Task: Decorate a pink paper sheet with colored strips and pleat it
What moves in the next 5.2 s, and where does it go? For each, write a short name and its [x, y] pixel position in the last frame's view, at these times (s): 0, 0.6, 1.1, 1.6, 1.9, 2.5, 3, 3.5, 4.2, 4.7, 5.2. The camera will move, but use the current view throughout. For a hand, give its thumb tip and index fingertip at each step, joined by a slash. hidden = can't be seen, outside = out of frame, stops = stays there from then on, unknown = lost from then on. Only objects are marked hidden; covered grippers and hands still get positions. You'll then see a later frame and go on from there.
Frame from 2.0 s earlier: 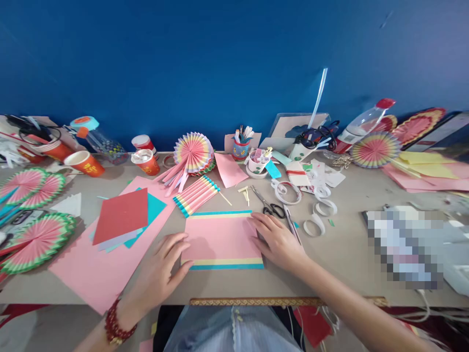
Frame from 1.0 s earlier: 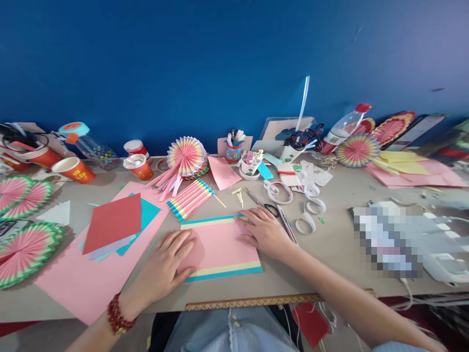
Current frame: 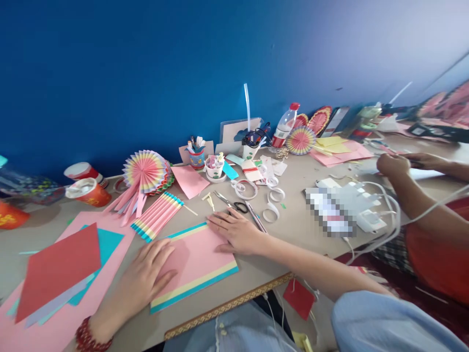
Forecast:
pink paper sheet with blue and yellow border strips: [191, 263] [191, 263] [191, 263] [191, 263] [191, 263] [191, 263] [207, 267] [209, 267] [192, 243] [186, 242] [195, 252]
left hand: [172, 271]/[175, 245] [156, 293]/[154, 255] [170, 291]/[168, 252] [171, 291]/[169, 253] [171, 293]/[169, 252] [155, 300]/[152, 260] [164, 280]/[171, 253] [159, 256]/[176, 240] [172, 246]/[179, 238] [171, 241]/[176, 239] [185, 295]/[180, 266]
right hand: [215, 251]/[206, 222] [218, 251]/[209, 219] [186, 273]/[176, 237] [212, 249]/[197, 233] [227, 249]/[217, 223] [220, 247]/[211, 223] [230, 239]/[217, 221] [237, 252]/[222, 225] [227, 241]/[217, 225] [237, 255]/[223, 246] [229, 273]/[224, 278]

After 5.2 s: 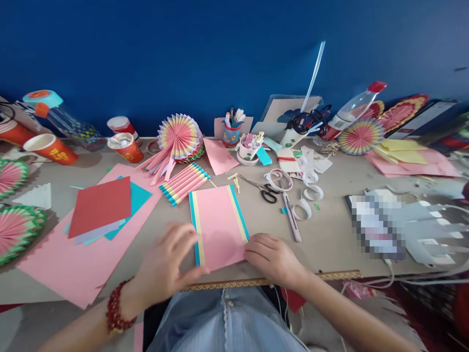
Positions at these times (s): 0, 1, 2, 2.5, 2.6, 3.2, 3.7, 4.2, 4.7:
left hand: [205, 261]/[204, 234] [201, 264]/[203, 266] [200, 265]/[202, 267] [200, 265]/[202, 267] [200, 265]/[202, 267] [199, 264]/[203, 267] [195, 255]/[197, 260] stops
right hand: [249, 255]/[242, 259] [256, 254]/[251, 257] [249, 266]/[247, 240] [254, 268]/[247, 241] [256, 268]/[248, 238] [253, 252]/[247, 255] [250, 245]/[250, 250] stops

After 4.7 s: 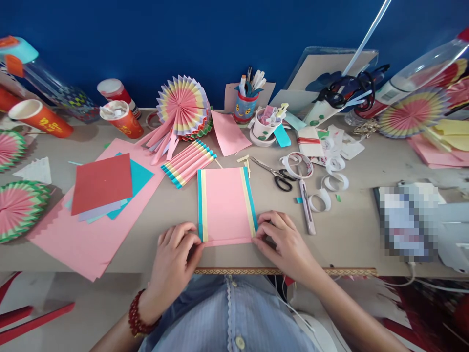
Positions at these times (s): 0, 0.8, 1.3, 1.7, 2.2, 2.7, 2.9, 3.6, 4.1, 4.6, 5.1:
left hand: [199, 243]/[199, 246] [200, 241]/[198, 236] [200, 243]/[204, 237] [193, 246]/[211, 241] [199, 248]/[226, 242] [196, 269]/[210, 245] [192, 264]/[204, 246] [240, 309]/[247, 243] [232, 302]/[237, 243] [203, 274]/[206, 239] [196, 265]/[198, 243]
right hand: [258, 235]/[261, 241] [258, 236]/[260, 241] [259, 237]/[261, 242] [258, 236]/[262, 241] [258, 235]/[255, 237] [259, 236]/[253, 239] [259, 236]/[253, 239] [258, 253]/[245, 241] [271, 254]/[256, 242] [260, 248]/[252, 237] [239, 245]/[237, 252]

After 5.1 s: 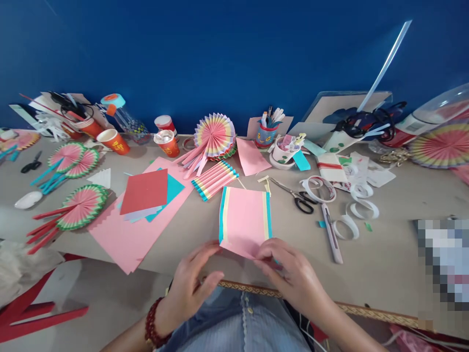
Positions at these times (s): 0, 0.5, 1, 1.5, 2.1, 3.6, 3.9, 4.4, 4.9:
pink paper sheet with blue and yellow border strips: [245, 221] [220, 183] [245, 220] [248, 224] stops
left hand: [218, 271]/[220, 251] [196, 231]/[204, 222] [244, 253]/[255, 243] [226, 257]/[234, 257] [228, 244]/[225, 247] stops
right hand: [259, 258]/[257, 264] [268, 248]/[260, 237] [268, 263]/[259, 261] [274, 265]/[265, 266] [268, 253]/[269, 255] [268, 250]/[272, 252] stops

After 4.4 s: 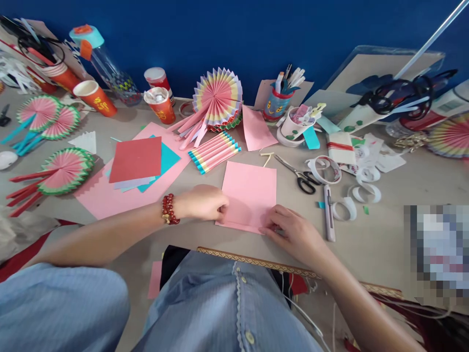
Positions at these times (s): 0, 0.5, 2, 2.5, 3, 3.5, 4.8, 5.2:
pink paper sheet with blue and yellow border strips: [248, 198] [249, 198] [249, 198] [249, 197] [249, 198] [249, 198] [251, 198] [277, 205]
left hand: [221, 218]/[219, 222] [222, 219]/[219, 220] [222, 221]/[233, 218] [214, 221]/[244, 227] [219, 227]/[241, 226] [236, 281]/[252, 230] [202, 239]/[210, 227] [232, 227]/[255, 212]
right hand: [265, 227]/[269, 229] [265, 227]/[271, 231] [270, 230]/[274, 233] [274, 229]/[256, 227] [269, 236]/[251, 228] [276, 240]/[258, 229] [253, 232]/[251, 234] [258, 243]/[258, 237]

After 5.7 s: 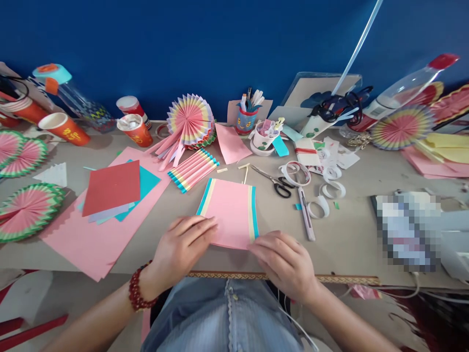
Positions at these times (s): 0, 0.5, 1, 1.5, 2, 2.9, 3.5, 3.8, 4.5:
left hand: [210, 240]/[223, 232] [205, 243]/[207, 247] [204, 238]/[205, 242] [205, 228]/[204, 233] [205, 229]/[201, 235] stops
right hand: [258, 250]/[246, 248] [258, 245]/[253, 245] [251, 241]/[250, 242] [248, 230]/[250, 233] [248, 230]/[250, 233] [249, 231]/[251, 233] [249, 234]/[254, 239] stops

